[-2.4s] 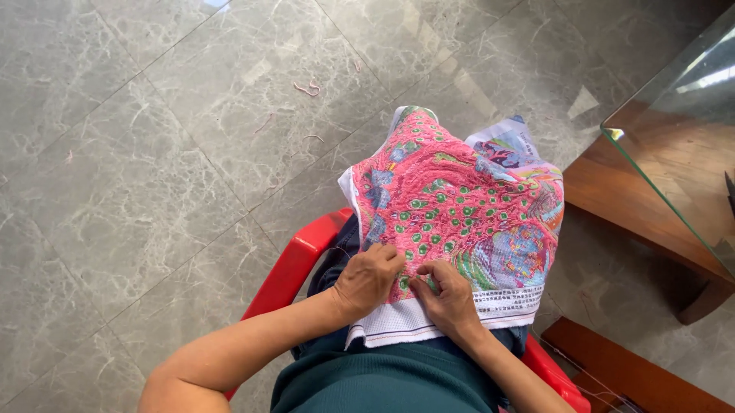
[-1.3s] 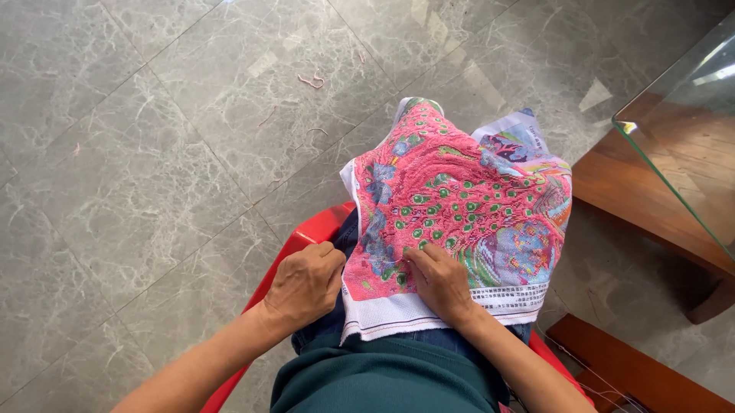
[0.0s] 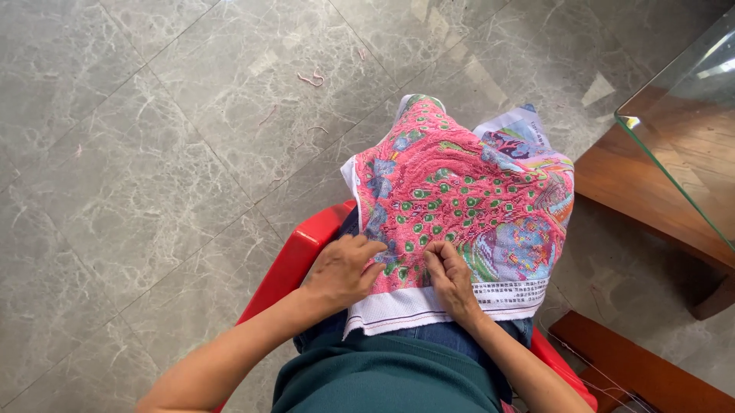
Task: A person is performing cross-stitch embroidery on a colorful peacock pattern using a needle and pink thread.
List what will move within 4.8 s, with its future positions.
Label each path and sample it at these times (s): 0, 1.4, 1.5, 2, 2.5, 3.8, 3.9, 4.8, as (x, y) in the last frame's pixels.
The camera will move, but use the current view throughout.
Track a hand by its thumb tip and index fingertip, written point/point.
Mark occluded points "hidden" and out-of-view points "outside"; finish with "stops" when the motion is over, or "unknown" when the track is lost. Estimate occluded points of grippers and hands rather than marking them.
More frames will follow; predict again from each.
sewing needle: hidden (392, 253) (393, 252) (406, 248) (419, 245) hidden hidden hidden
pink embroidery thread: (402, 256) (390, 254) (390, 254) (367, 276) (388, 261) (510, 244) (522, 241) (469, 247)
left hand: (380, 263)/(384, 246) (372, 255)/(374, 268) (372, 255)/(373, 267) (380, 278)/(391, 255) (361, 296)/(368, 282) (442, 263)/(443, 264) (441, 261)/(441, 264) (454, 254)/(468, 245)
right hand: (429, 253)/(423, 260) (394, 253)/(391, 256) (396, 251)/(392, 255) (364, 297)/(364, 300) (420, 255)/(417, 247) (610, 214)/(602, 221) (655, 214)/(645, 214) (484, 263)/(477, 262)

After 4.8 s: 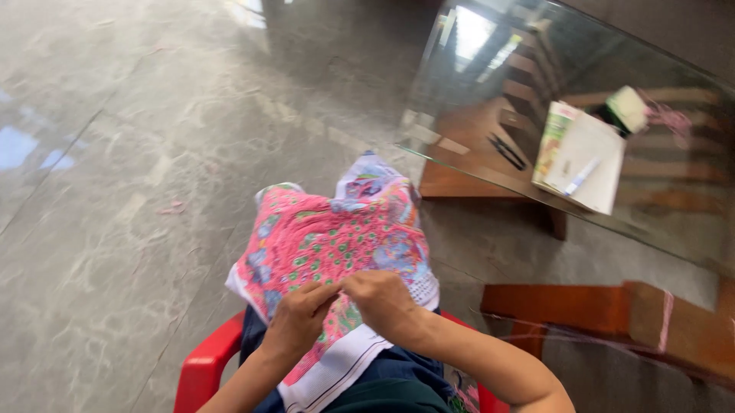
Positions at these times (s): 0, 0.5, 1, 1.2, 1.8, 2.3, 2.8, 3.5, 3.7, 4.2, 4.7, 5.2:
sewing needle: hidden hidden hidden hidden hidden (289, 319) (303, 330) stops
pink embroidery thread: (341, 286) (302, 294) (309, 305) (314, 308) (342, 306) (293, 325) (304, 332) stops
small needle threader: (566, 168) (566, 168) (566, 168) (552, 162) (372, 280) (291, 329) (278, 336) (283, 337) (282, 337) stops
left hand: (333, 298)/(340, 284) (295, 295)/(295, 287) (301, 306)/(303, 299) (307, 308)/(309, 300) (338, 305)/(339, 306) (285, 320)/(288, 317) (305, 331)/(308, 335) stops
right hand: (359, 292)/(352, 294) (540, 168)/(543, 166) (554, 168)/(556, 171) (556, 169)/(556, 168) (392, 271)/(387, 273) (327, 311)/(331, 316) (315, 315)/(322, 322) (317, 315)/(328, 320) (316, 317)/(325, 322) stops

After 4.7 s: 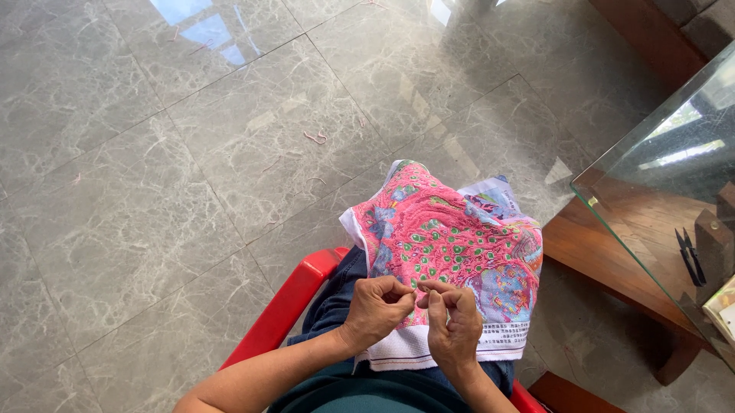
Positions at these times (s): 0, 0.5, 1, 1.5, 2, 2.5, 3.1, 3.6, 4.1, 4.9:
sewing needle: (416, 294) (416, 293) (417, 296) (371, 275) (395, 303) (420, 333) (430, 334) (430, 329) (427, 326) hidden
pink embroidery thread: (416, 298) (416, 298) (417, 300) (390, 289) (395, 302) (421, 314) (433, 317) (432, 322) (429, 320) (363, 320)
small needle threader: (425, 290) (425, 290) (423, 293) (405, 299) (391, 311) (430, 321) (440, 327) (435, 331) (434, 333) hidden
left hand: (414, 295)/(414, 301) (415, 294)/(414, 302) (414, 296)/(412, 306) (374, 285)/(372, 272) (382, 310)/(379, 306) (398, 312)/(413, 323) (424, 338)/(437, 327) (431, 333)/(431, 326) (425, 328)/(430, 325) (358, 327)/(362, 321)
right hand: (435, 295)/(439, 302) (434, 295)/(438, 304) (431, 295)/(434, 304) (415, 299)/(415, 305) (398, 307)/(401, 316) (435, 321)/(441, 337) (446, 333)/(453, 345) (438, 340)/(444, 353) (438, 341)/(443, 352) (623, 269)/(625, 274)

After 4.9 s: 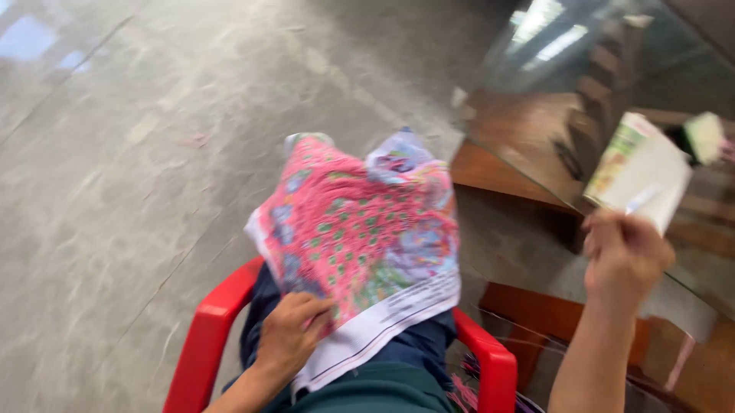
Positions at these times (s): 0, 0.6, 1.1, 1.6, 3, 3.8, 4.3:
peacock cross-stitch fabric: (358, 247) (358, 247) (358, 247) (430, 200) (483, 222) (480, 222) (477, 222)
sewing needle: hidden hidden (391, 287) (388, 293) (434, 302) (434, 302) (431, 307)
pink embroidery thread: (335, 305) (319, 316) (392, 293) (393, 326) (432, 313) stops
left hand: (330, 314)/(334, 307) (316, 326)/(318, 318) (385, 285)/(386, 286) (349, 256)/(323, 234) (425, 312)/(423, 289) stops
right hand: (595, 217)/(597, 222) (597, 162)/(600, 160) (404, 294)/(398, 278) (395, 298)/(391, 293) (443, 311)/(443, 298) (447, 310)/(441, 297) (444, 310)/(435, 302)

